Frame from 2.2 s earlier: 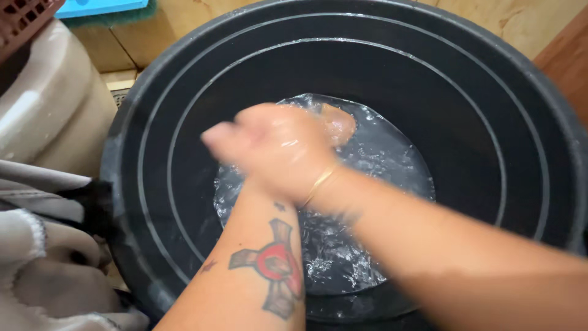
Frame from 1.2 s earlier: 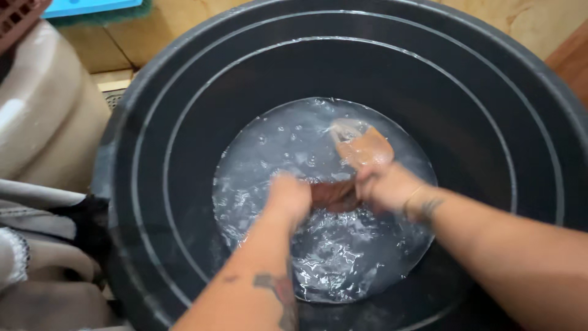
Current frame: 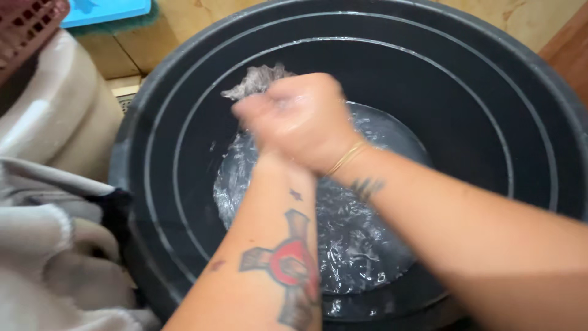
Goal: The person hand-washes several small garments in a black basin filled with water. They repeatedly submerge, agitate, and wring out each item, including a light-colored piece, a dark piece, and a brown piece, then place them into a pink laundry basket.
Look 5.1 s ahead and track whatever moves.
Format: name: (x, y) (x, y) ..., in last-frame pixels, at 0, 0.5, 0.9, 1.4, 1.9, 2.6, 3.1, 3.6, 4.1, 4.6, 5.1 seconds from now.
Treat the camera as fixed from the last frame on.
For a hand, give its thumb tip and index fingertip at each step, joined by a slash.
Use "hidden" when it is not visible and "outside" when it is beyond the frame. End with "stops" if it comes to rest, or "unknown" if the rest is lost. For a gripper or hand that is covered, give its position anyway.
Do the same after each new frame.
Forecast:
tan garment with cream straps: (378, 175) (384, 189) (318, 185) (347, 126) (370, 166) (294, 211) (319, 204) (354, 233) (353, 134) (349, 126) (350, 107)
dark reddish-brown garment: (335, 184) (314, 184) (311, 218) hidden hidden (380, 200) (376, 182) (355, 276) (348, 180) (343, 164) (318, 174)
left hand: (323, 105)/(337, 113) (313, 160)/(306, 165) (301, 142)/(327, 155) (296, 85)/(333, 97) (339, 108)/(364, 109) (316, 245)/(313, 231) (323, 206)/(321, 206) (319, 168)/(357, 209) (316, 131)/(322, 158) (329, 93)/(339, 101) (340, 89)/(354, 88)
right hand: (256, 113)/(272, 118) (390, 244)/(381, 229) (316, 150)/(314, 162) (348, 66)/(338, 87) (346, 70)/(344, 99) (381, 247)/(358, 247) (371, 224)/(361, 221) (346, 261)/(337, 253) (369, 127)/(354, 126) (345, 109)/(326, 132) (339, 75)/(342, 93)

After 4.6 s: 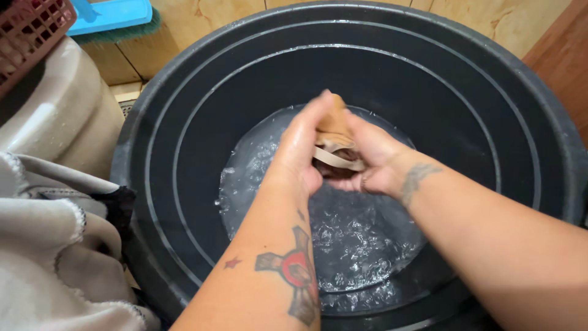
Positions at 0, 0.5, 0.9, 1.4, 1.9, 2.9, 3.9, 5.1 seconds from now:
tan garment with cream straps: (335, 131) (335, 114) (371, 150) (361, 222) (363, 202) (382, 140) (359, 189) (326, 212)
dark reddish-brown garment: (334, 167) (312, 178) (297, 185) (323, 247) (333, 223) (292, 179) (295, 205) (307, 196)
left hand: (318, 100)/(329, 107) (330, 95)/(342, 94) (289, 163)/(289, 169) (306, 214)/(297, 210) (339, 165)/(344, 170) (296, 158)/(282, 158) (331, 240)/(328, 239) (313, 177)/(324, 182)
right hand: (335, 114)/(318, 136) (327, 83)/(331, 99) (383, 129)/(386, 133) (368, 204)/(369, 207) (367, 174)/(373, 167) (377, 169)/(368, 157) (344, 219)/(351, 201) (318, 188)/(328, 188)

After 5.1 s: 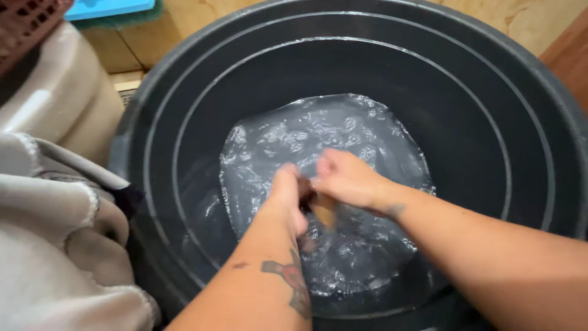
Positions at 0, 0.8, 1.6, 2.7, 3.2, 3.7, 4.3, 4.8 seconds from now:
tan garment with cream straps: (323, 210) (362, 154) (375, 160) hidden hidden (315, 111) (256, 25) hidden
dark reddish-brown garment: (304, 191) (344, 124) (323, 196) (302, 38) (306, 79) (305, 89) outside hidden
left hand: (311, 172)/(322, 178) (351, 95)/(338, 112) (321, 194)/(311, 188) (312, 13)/(285, 15) (239, 26)/(286, 52) (268, 64)/(276, 76) (153, 100)/(212, 85) (199, 59)/(258, 55)
right hand: (317, 185)/(327, 185) (366, 134)/(380, 142) (380, 170)/(379, 168) (324, 2)/(302, 40) (329, 46)/(299, 72) (325, 37)/(319, 63) outside (270, 142)/(254, 134)

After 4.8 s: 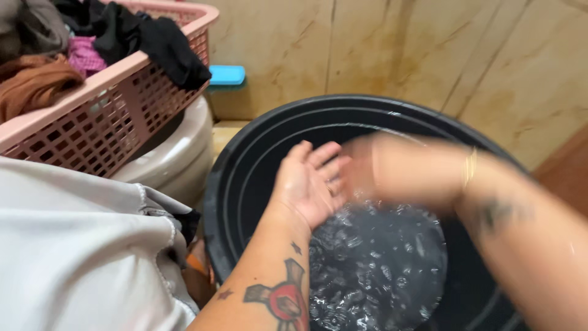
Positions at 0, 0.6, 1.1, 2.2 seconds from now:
large black plastic basin: (377, 230) (377, 230) (386, 162) (390, 127)
left hand: (309, 140)/(342, 143) (393, 128)/(401, 155) (462, 47)/(408, 83) (406, 24)/(364, 4)
right hand: (354, 202)/(341, 194) (382, 325)/(349, 295) (475, 75)/(448, 63) outside

